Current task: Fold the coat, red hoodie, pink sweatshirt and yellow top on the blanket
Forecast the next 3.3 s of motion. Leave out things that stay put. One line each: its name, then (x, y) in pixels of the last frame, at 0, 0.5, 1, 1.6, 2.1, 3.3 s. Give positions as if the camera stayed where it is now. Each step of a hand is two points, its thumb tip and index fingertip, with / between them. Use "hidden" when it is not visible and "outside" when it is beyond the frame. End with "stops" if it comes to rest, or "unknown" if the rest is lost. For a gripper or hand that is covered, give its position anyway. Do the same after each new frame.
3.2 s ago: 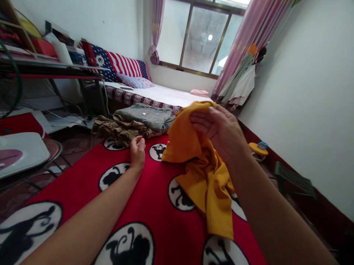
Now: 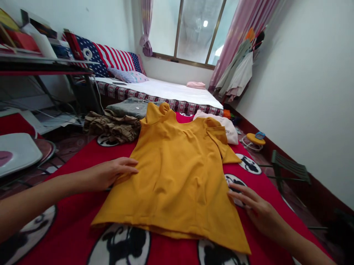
yellow long-sleeved top: (178, 177) (179, 172) (178, 192) (184, 190) (175, 188) (176, 190)
left hand: (124, 176)/(139, 172) (127, 185)/(130, 191) (121, 227)/(129, 209) (183, 169)/(182, 154) (170, 158)/(176, 146) (168, 145)/(163, 134)
right hand: (245, 204)/(228, 193) (233, 201)/(226, 200) (254, 253)/(233, 227) (219, 157)/(222, 150) (190, 153)/(188, 148) (185, 152)/(187, 145)

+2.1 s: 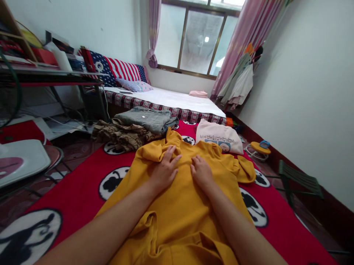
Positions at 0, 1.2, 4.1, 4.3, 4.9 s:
yellow long-sleeved top: (180, 200) (181, 202) (195, 177) (191, 193) (181, 198)
left hand: (175, 168)/(181, 156) (173, 154)/(168, 143) (140, 194)/(145, 194) (128, 219)/(134, 219) (127, 169)/(127, 165)
right hand: (194, 162)/(193, 157) (191, 162)/(192, 155) (264, 239)/(258, 249) outside (193, 189)/(188, 188)

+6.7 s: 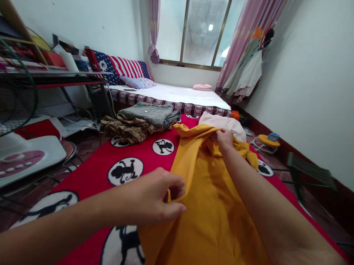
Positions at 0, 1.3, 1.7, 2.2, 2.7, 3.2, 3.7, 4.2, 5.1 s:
yellow long-sleeved top: (206, 191) (213, 183) (211, 178) (212, 180) (209, 174) (206, 188) (204, 188) (206, 187) (213, 186)
left hand: (181, 212)/(174, 210) (202, 178)/(197, 162) (202, 179)/(198, 163) (201, 181)/(201, 169) (201, 186)/(203, 186) (197, 174)/(203, 174) (194, 164)/(197, 163) (197, 177)/(198, 160) (202, 183)/(203, 171)
right hand: (215, 132)/(213, 130) (246, 138)/(244, 137) (216, 131)/(217, 137) (206, 127)/(209, 125) (197, 126)/(196, 124) (202, 146)/(194, 139) (209, 223)/(186, 213) (220, 210)/(202, 207) (222, 141)/(219, 141)

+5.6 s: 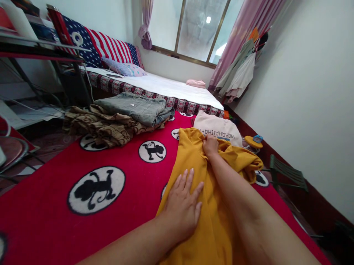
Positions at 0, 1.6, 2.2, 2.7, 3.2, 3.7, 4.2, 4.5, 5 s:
yellow long-sleeved top: (207, 193) (207, 215) (199, 202) (204, 200) (200, 200) (200, 200) (197, 197) (198, 198) (200, 201)
left hand: (202, 204)/(204, 184) (179, 168)/(172, 153) (170, 163)/(168, 149) (161, 118)/(161, 119) (142, 142)/(139, 146) (156, 138)/(148, 132) (159, 140)/(153, 134) (146, 136)/(147, 131) (198, 142)/(198, 132)
right hand: (206, 140)/(204, 138) (267, 124)/(260, 123) (219, 165)/(220, 154) (225, 149)/(223, 147) (200, 167)/(199, 158) (211, 157)/(210, 151) (213, 151)/(212, 154) (221, 149)/(223, 149) (226, 143)/(211, 145)

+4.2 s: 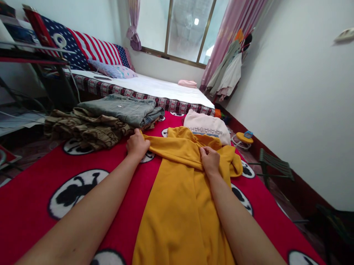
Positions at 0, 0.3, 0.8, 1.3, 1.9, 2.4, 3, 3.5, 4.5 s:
yellow long-sleeved top: (187, 193) (187, 194) (187, 196) (187, 195) (187, 195) (192, 198) (194, 225) (191, 207) (190, 207)
left hand: (148, 140)/(141, 134) (134, 137)/(135, 131) (184, 139)/(185, 129) (183, 153)/(179, 160) (186, 165)/(187, 154) (186, 166)/(188, 154) (173, 152)/(169, 136) (180, 164)/(178, 149) (159, 255)/(165, 250)
right hand: (202, 148)/(201, 151) (209, 146)/(212, 145) (212, 139)/(200, 142) (208, 152)/(205, 147) (192, 154)/(191, 149) (221, 158)/(230, 154) (214, 132)/(218, 118) (235, 229)/(235, 207) outside/(236, 234)

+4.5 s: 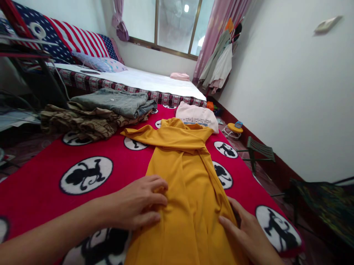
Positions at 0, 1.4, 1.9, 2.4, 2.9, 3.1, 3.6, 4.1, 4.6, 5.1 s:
yellow long-sleeved top: (183, 184) (174, 177) (174, 168) (172, 165) (172, 171) (172, 171) (168, 173) (169, 172) (170, 171) (174, 174)
left hand: (156, 210)/(161, 207) (141, 119)/(143, 123) (151, 138)/(154, 142) (139, 130)/(146, 127) (136, 138)/(145, 132) (134, 137)/(139, 129) (131, 125)/(124, 119) (172, 152)/(180, 152) (167, 144)/(167, 141) (174, 151)/(176, 142)
right hand: (221, 215)/(218, 198) (189, 225)/(183, 203) (208, 129)/(211, 123) (186, 126)/(187, 119) (182, 129)/(181, 128) (179, 134)/(179, 133) (168, 139)/(171, 134) (181, 130)/(184, 127) (191, 126)/(192, 125) (225, 132)/(220, 127)

